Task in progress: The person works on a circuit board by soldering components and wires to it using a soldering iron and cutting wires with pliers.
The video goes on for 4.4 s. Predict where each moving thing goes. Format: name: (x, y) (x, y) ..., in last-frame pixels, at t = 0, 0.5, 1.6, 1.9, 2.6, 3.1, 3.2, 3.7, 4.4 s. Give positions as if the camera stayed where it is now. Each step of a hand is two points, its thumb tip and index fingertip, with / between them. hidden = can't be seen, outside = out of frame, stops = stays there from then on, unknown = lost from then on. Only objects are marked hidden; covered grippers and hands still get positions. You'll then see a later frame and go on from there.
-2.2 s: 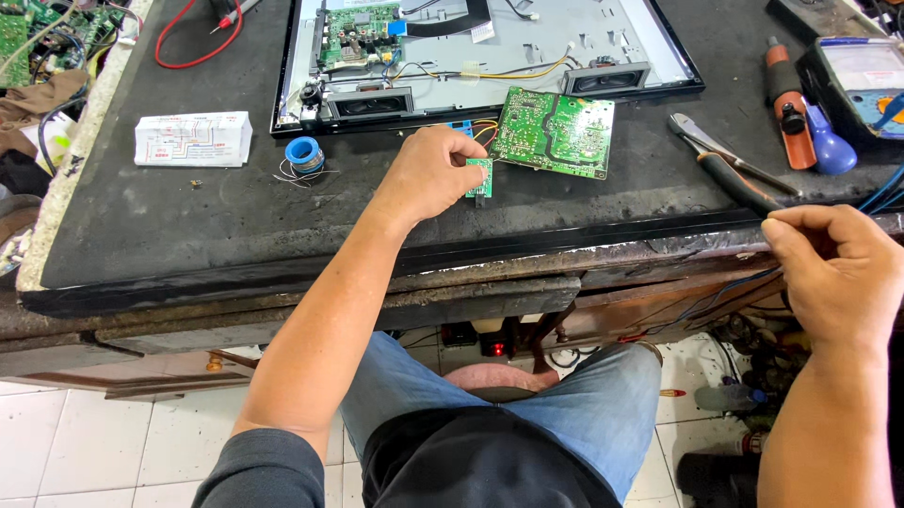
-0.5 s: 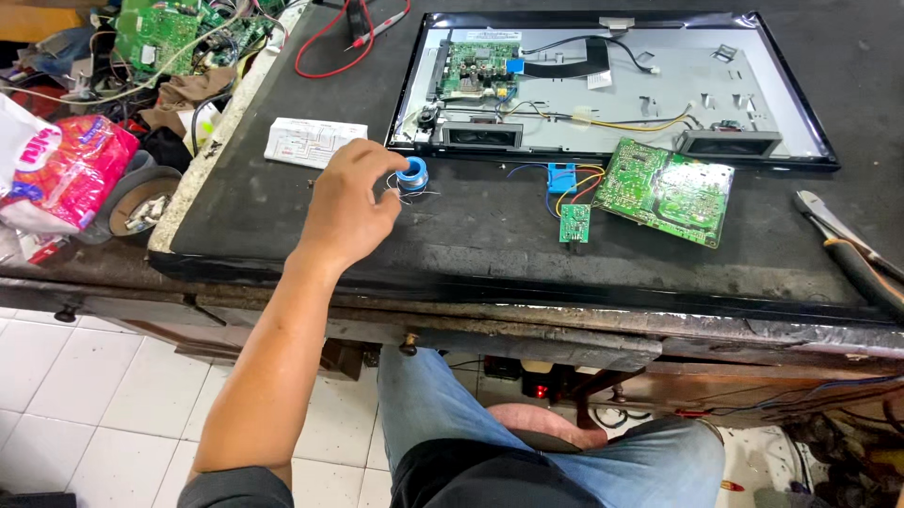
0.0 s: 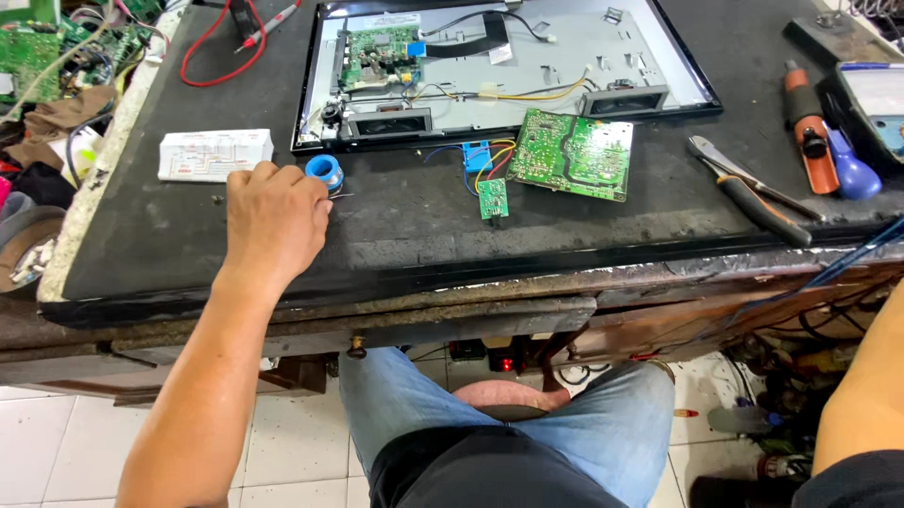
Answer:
orange soldering iron: hidden (891, 200) (628, 222) (627, 223) (622, 222) (618, 220) stops
blue spool of solder wire: (323, 174) (328, 177) (345, 180) stops
left hand: (325, 206)/(320, 198) (428, 171)/(428, 179) (483, 176)/(469, 174) (486, 178)/(475, 176) (484, 180)/(473, 178) (485, 181)/(481, 177) stops

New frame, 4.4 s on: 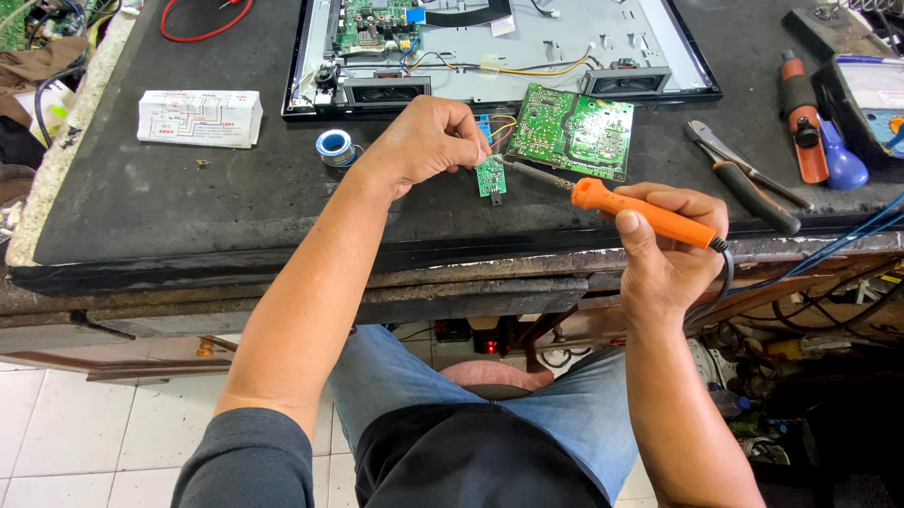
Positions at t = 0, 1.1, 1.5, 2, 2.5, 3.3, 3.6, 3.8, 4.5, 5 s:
small green circuit board: (492, 176) (473, 177) (471, 179) (473, 176) (476, 173) (464, 165) stops
orange soldering iron: (610, 200) (613, 218) (620, 203) (665, 132) (665, 133) (657, 127) (639, 113) (625, 98) (598, 82) (591, 89)
left hand: (479, 160)/(478, 156) (470, 158)/(457, 160) (450, 139)/(431, 156) (464, 180)/(453, 185) (474, 171)/(464, 180) (469, 188)/(447, 195) (463, 198)/(449, 191) (455, 178)/(447, 183) (450, 167)/(442, 176) (454, 168)/(444, 177)
right hand: (623, 206)/(660, 198) (620, 240)/(650, 218) (638, 223)/(665, 203) (701, 142)/(719, 130) (696, 130)/(711, 123) (688, 122)/(705, 110) (670, 102)/(686, 91) (656, 80)/(667, 72) (629, 60)/(634, 57) (618, 68)/(626, 62)

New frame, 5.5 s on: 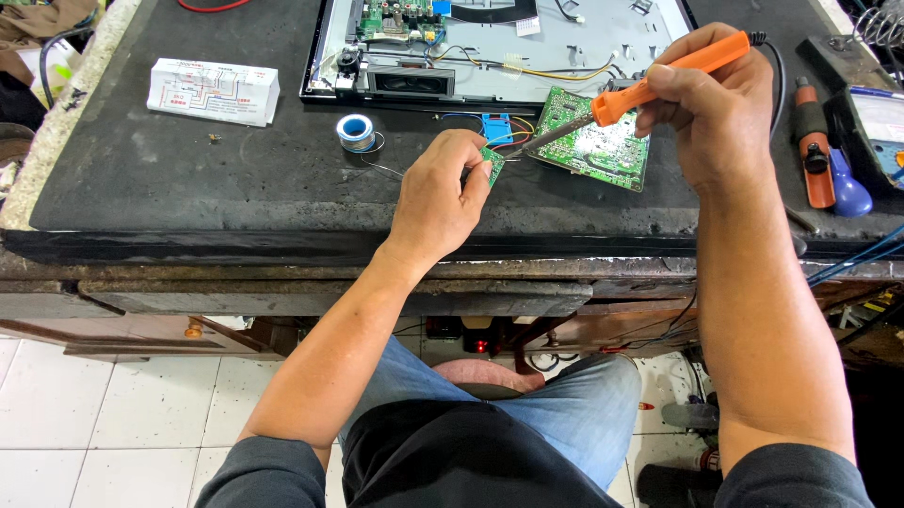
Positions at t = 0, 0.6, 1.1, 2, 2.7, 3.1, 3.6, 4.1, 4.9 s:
orange soldering iron: (626, 99) (626, 97) (625, 98) (620, 99) (618, 102) (620, 102) (758, 134) (644, 253) (658, 227)
left hand: (482, 165)/(470, 175) (487, 166)/(475, 174) (489, 166)/(479, 172) (482, 164)/(475, 171) (482, 166)/(476, 174) (484, 165)/(476, 172) (456, 180)/(460, 154) (480, 178)/(481, 162) (475, 184)/(476, 163)
right hand: (654, 79)/(663, 73) (654, 76)/(661, 68) (653, 76)/(660, 69) (649, 77)/(657, 70) (642, 82)/(654, 78) (651, 82)/(660, 71) (801, 123)/(817, 122) (648, 283)/(680, 276) (674, 250)/(709, 240)

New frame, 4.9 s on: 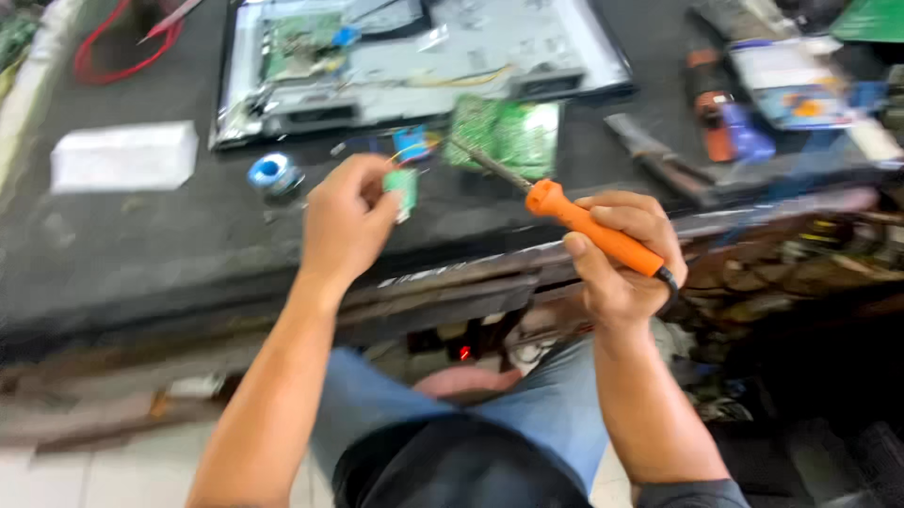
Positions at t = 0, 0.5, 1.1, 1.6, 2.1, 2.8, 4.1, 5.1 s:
small green circuit board: (400, 190) (406, 192) (408, 190) (410, 190) (407, 190) (412, 187) (412, 188) (430, 195)
orange soldering iron: (562, 210) outside outside outside outside outside outside (764, 13)
cutting pliers with dark handles: (655, 158) (655, 158) (655, 158) (655, 158) (655, 158) (655, 158) (655, 158) (646, 227)
left hand: (398, 198)/(395, 178) (399, 199)/(397, 177) (399, 199)/(399, 175) (400, 198)/(399, 173) (400, 198)/(398, 172) (404, 195)/(404, 171) (404, 197)/(404, 175) (422, 197)/(421, 180)
right hand: (579, 229)/(609, 213) outside outside outside outside outside outside (614, 250)/(611, 250)

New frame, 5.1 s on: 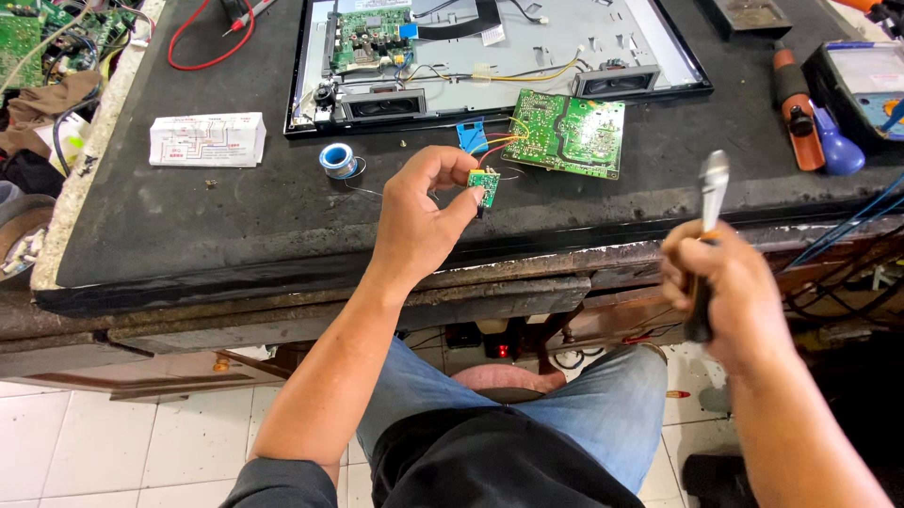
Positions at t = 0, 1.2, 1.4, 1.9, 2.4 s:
small green circuit board: (483, 188) (491, 191) (491, 192) (490, 202) (496, 204)
cutting pliers with dark handles: (706, 233) (511, 262) (511, 262) (526, 273) (534, 264)
left hand: (475, 189)/(476, 172) (489, 203)/(499, 174) (489, 203)/(497, 176) (488, 205)/(500, 181) (489, 207)/(508, 186)
right hand: (670, 254)/(667, 254) (509, 254)/(484, 261) (509, 254)/(484, 261) (510, 280)/(506, 287) (520, 274)/(524, 275)

